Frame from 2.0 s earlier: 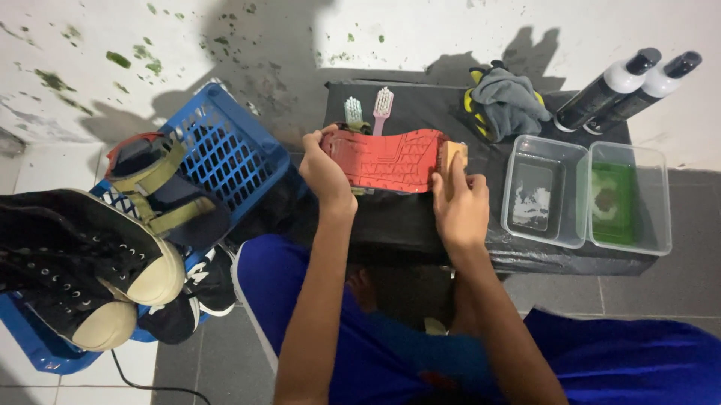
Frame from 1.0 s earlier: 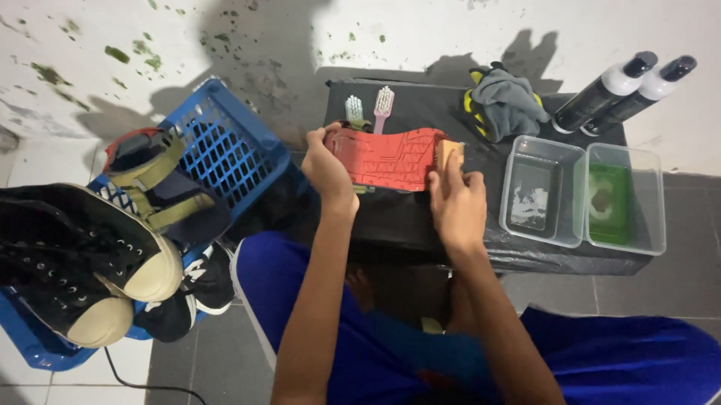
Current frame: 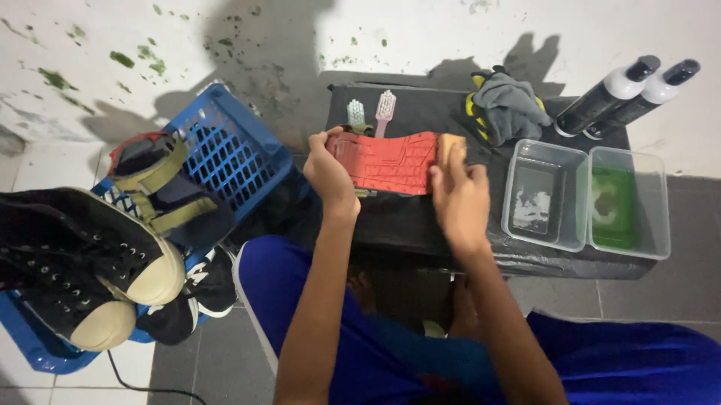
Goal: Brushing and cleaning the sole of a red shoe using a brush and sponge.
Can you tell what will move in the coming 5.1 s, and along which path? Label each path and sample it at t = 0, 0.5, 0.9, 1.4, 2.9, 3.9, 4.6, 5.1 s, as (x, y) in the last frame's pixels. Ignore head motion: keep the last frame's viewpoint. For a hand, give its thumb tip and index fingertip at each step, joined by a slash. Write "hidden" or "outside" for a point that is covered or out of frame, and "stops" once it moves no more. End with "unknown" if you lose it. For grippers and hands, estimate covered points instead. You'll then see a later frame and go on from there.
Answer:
wooden scrub brush: (452, 161) (434, 169) (432, 170) (421, 181) (431, 169) (448, 156) (434, 157) (444, 156)
right hand: (434, 172)/(450, 149) (417, 181)/(433, 157) (418, 181)/(433, 157) (406, 196)/(419, 170) (420, 179)/(434, 158) (433, 164)/(448, 144) (421, 169)/(434, 147) (431, 163)/(445, 144)

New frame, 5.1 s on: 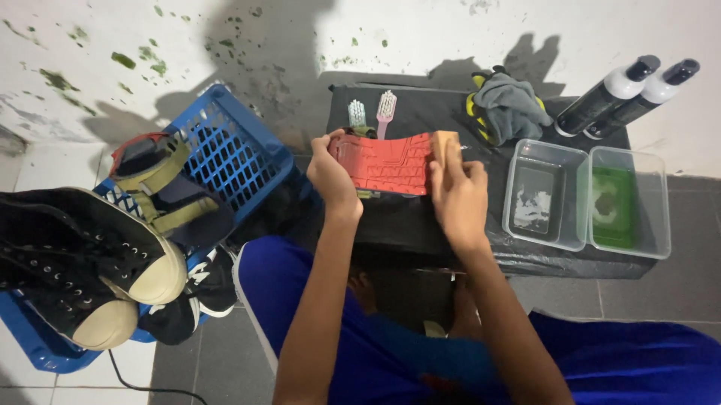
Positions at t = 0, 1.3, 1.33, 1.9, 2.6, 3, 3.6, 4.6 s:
wooden scrub brush: (447, 159) (452, 156) (447, 157) (426, 163) (435, 158) (447, 158) (423, 167) (458, 161)
right hand: (434, 165)/(448, 147) (435, 174)/(450, 153) (430, 177)/(442, 157) (416, 184)/(424, 160) (422, 175)/(430, 165) (432, 175)/(447, 155) (412, 188)/(421, 165) (446, 177)/(461, 156)

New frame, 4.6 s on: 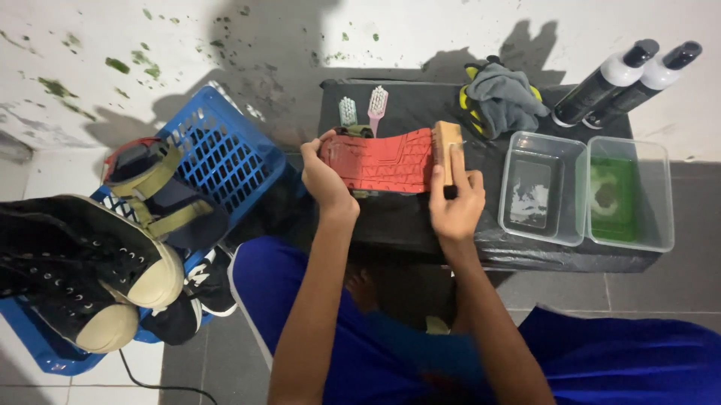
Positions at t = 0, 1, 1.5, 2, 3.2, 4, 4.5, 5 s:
wooden scrub brush: (449, 153) (409, 167) (417, 164) (431, 156) (416, 162) (417, 165) (441, 158) (452, 154)
right hand: (438, 170)/(452, 148) (399, 191)/(407, 165) (408, 188)/(414, 164) (426, 173)/(435, 150) (404, 183)/(414, 160) (405, 183)/(417, 157) (429, 173)/(445, 149) (437, 168)/(454, 144)

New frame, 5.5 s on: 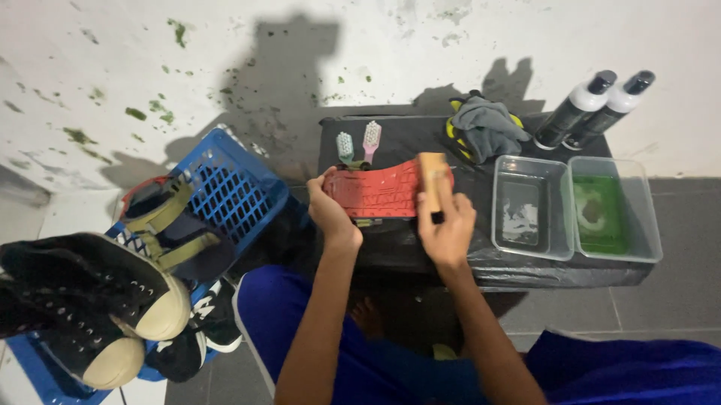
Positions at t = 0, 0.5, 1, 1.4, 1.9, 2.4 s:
wooden scrub brush: (435, 182) (414, 190) (418, 189) (415, 191) (435, 184) (446, 180)
right hand: (421, 195)/(437, 174) (403, 206)/(413, 183) (407, 202)/(419, 181) (406, 207)/(416, 184) (429, 198)/(440, 176) (433, 193)/(446, 172)

